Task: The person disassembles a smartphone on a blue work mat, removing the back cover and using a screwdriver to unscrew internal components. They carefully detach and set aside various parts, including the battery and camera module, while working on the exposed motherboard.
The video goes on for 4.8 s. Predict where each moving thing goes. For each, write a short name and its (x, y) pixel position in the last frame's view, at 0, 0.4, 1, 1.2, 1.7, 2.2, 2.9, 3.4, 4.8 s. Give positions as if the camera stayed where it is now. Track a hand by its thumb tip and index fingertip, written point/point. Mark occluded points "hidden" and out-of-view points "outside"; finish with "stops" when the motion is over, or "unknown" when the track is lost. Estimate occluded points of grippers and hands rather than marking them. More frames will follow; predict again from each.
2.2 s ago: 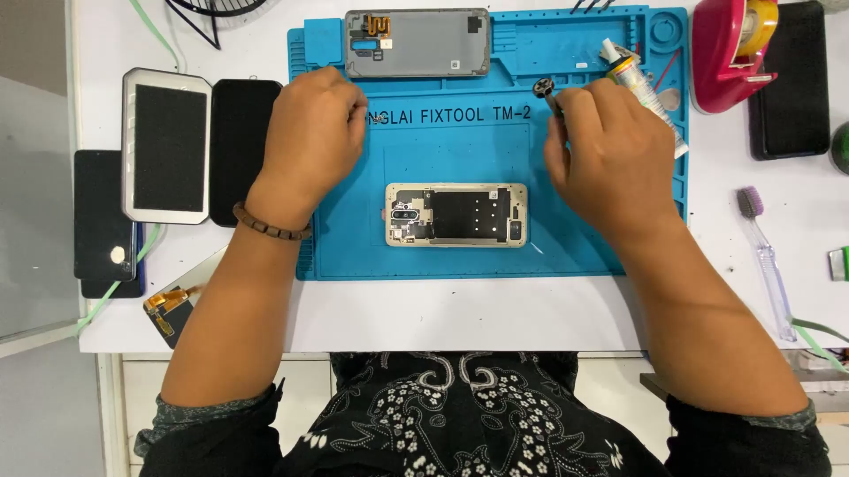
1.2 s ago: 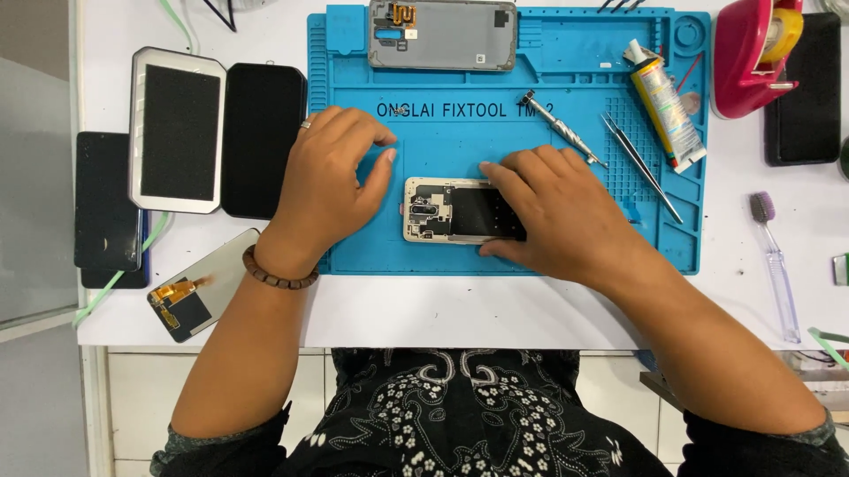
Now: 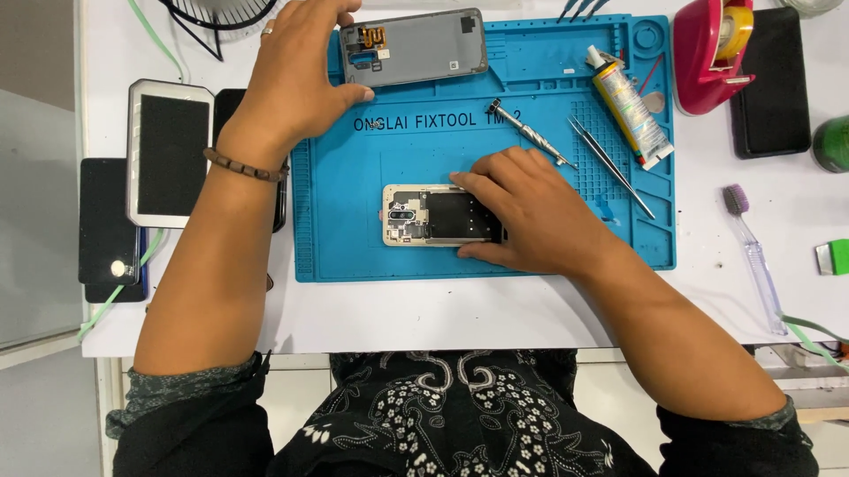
opened smartphone body: (451, 216) (450, 215) (445, 160) (441, 168) (434, 169) stops
phone back cover: (414, 48) (360, 102) (366, 200) (412, 244) (430, 261) (428, 261) (436, 257) (436, 238) (471, 220)
left hand: (371, 92)/(357, 12) (316, 161)/(283, 71) (321, 251)/(293, 172) (362, 282)/(357, 217) (389, 286)/(395, 229) (390, 247)/(391, 239) (391, 236)/(390, 243) (338, 221)/(337, 229) (416, 197)/(419, 189)
right hand: (459, 253)/(453, 178) (463, 251)/(452, 167) (455, 197)/(450, 136) (465, 195)/(459, 133) (417, 251)/(415, 232) (417, 245)/(415, 230) (440, 295)/(423, 237) (455, 243)/(442, 240) (467, 217)/(445, 252)

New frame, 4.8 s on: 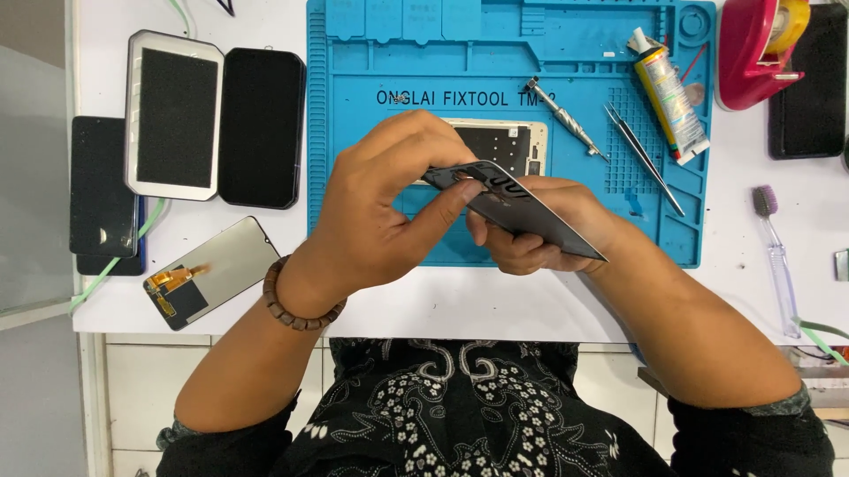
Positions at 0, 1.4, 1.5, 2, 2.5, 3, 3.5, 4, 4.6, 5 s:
phone back cover: (517, 208) (475, 121) (473, 121) (472, 134) (492, 151) (493, 151) (492, 155) (497, 153) (488, 148) (488, 148)
left hand: (474, 180)/(476, 171) (416, 125)/(438, 117) (416, 126)/(438, 118) (414, 122)/(435, 121) (420, 137)/(428, 133) (426, 156)/(421, 124) (418, 152)/(418, 125) (428, 159)/(421, 117) (423, 157)/(420, 120) (418, 156)/(423, 121)
right hand: (506, 204)/(478, 239) (446, 122)/(452, 117) (443, 121)/(451, 119) (443, 161)/(446, 168) (436, 165)/(440, 182) (434, 173)/(429, 173) (437, 178)/(426, 174) (442, 186)/(435, 179) (441, 184)/(430, 173) (449, 182)/(425, 172)

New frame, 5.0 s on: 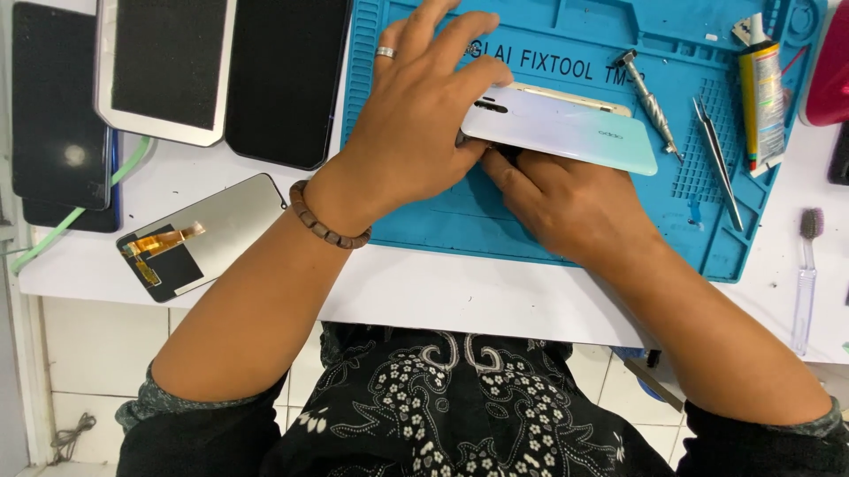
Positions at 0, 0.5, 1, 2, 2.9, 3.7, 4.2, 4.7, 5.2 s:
phone back cover: (558, 130) (564, 133) (562, 133) (565, 132) (538, 175) (519, 210) stops
small metal connector bracket: hidden hidden hidden hidden hidden (417, 178) (423, 177) (485, 155) (489, 149)
left hand: (476, 128)/(498, 87) (485, 130)/(498, 93) (482, 128)/(499, 92) (474, 110)/(509, 110) (467, 200)/(506, 156) (400, 175)/(413, 160) (414, 175)/(414, 178) (469, 163)/(473, 161) (475, 157)/(488, 154)
right hand: (510, 165)/(485, 149) (515, 162)/(487, 152) (507, 166)/(488, 153) (524, 236)/(512, 223) (614, 198)/(626, 185) (607, 228)/(596, 243) (612, 233)/(591, 241) (617, 229)/(598, 238) (614, 230)/(598, 237)

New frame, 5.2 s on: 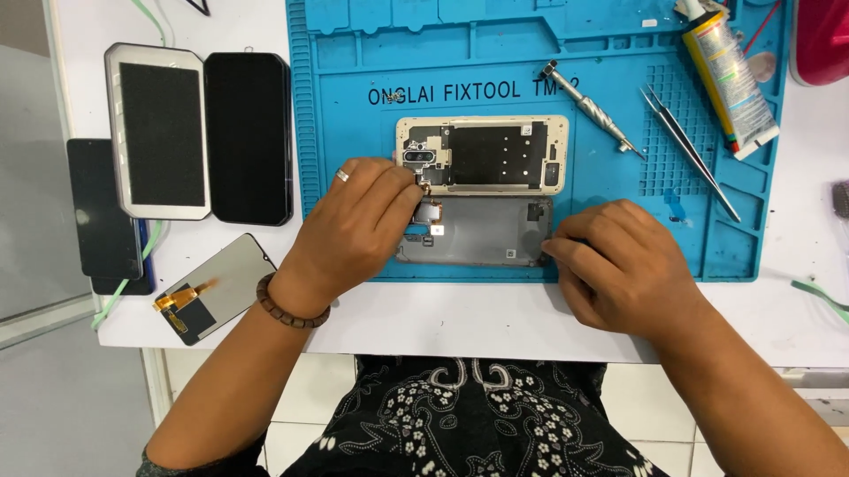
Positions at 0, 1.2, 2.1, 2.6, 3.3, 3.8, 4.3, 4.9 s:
silver precision screwdriver: (593, 110) (593, 110) (593, 110) (584, 105) (654, 56) (715, 127) (674, 149) (617, 153)
left hand: (413, 192)/(422, 188) (405, 198)/(410, 184) (431, 223)/(417, 197) (369, 135)/(371, 122) (367, 74)/(365, 83) (490, 162)/(474, 106) (477, 160)/(468, 128) (487, 160)/(472, 138)
right hand: (565, 242)/(550, 251) (568, 236)/(551, 251) (565, 244)/(553, 245) (592, 140)/(605, 96) (656, 86)/(667, 63) (646, 143)/(836, 77) (621, 159)/(787, 97) (573, 170)/(670, 146)

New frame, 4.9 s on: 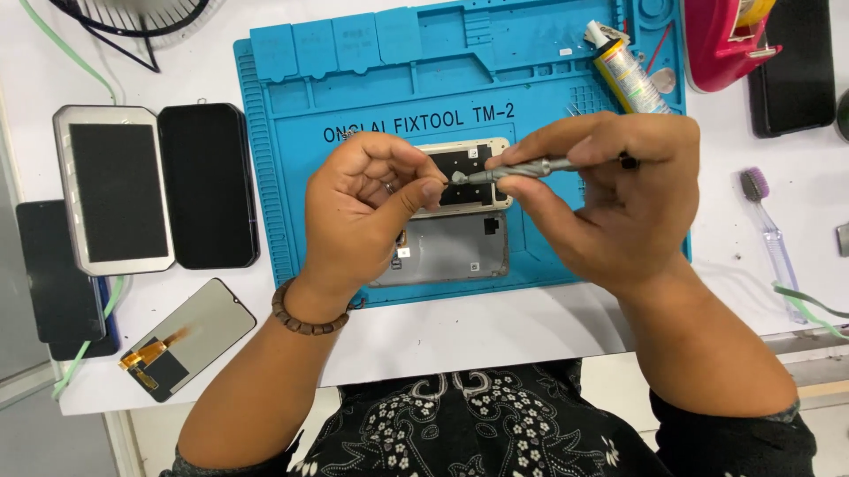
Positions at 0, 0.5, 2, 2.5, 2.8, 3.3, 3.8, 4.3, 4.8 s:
silver precision screwdriver: (544, 167) (565, 111) (514, 119) (520, 121) (522, 117) (523, 122) (535, 115) (529, 116) (526, 118)
left hand: (438, 183)/(421, 165) (464, 201)/(453, 166) (457, 208)/(464, 168) (461, 212)/(467, 167) (461, 212)/(464, 166) (461, 212)/(464, 166) (318, 129)/(317, 115) (333, 133)/(332, 135) (323, 129)/(320, 137)
right hand: (511, 185)/(583, 157) (544, 115)/(574, 84) (507, 114)/(518, 102) (511, 110)/(528, 108) (497, 120)/(528, 101) (515, 122)/(523, 108) (506, 109)/(546, 98) (500, 119)/(535, 89) (510, 125)/(518, 97)

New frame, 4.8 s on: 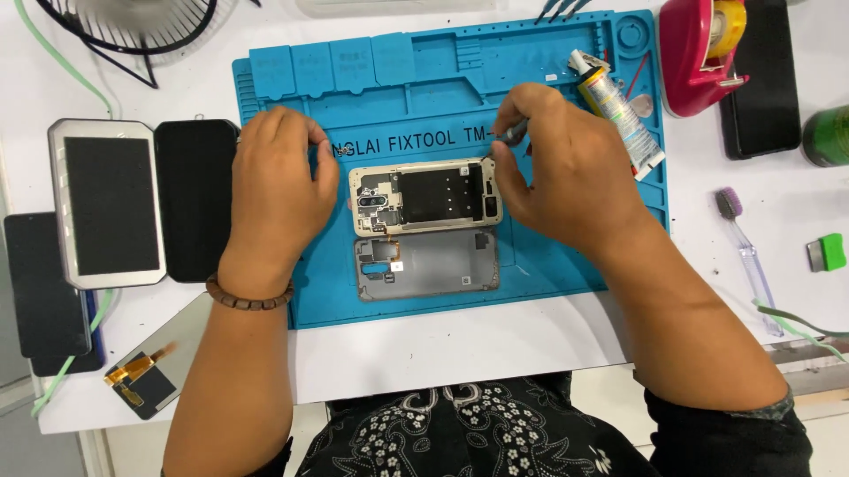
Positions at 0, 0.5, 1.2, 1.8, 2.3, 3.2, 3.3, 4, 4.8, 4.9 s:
silver precision screwdriver: (515, 134) (509, 134) (509, 134) (508, 135) (509, 136) (519, 150) (518, 150) (548, 140) (536, 134) (536, 135)
left hand: (318, 143)/(315, 150) (364, 156)/(365, 141) (404, 180)/(401, 153) (416, 188)/(406, 162) (419, 189)/(407, 166) (423, 198)/(410, 173) (423, 197)/(410, 173) (460, 218)/(450, 184) (450, 230)/(448, 186) (450, 229)/(449, 185)
right hand: (499, 140)/(507, 114) (491, 138)/(507, 115) (489, 138)/(508, 117) (486, 148)/(500, 113) (484, 147)/(503, 105) (483, 167)/(544, 111) (482, 168)/(543, 112) (532, 152)/(561, 104) (522, 152)/(524, 105) (520, 153)/(524, 107)

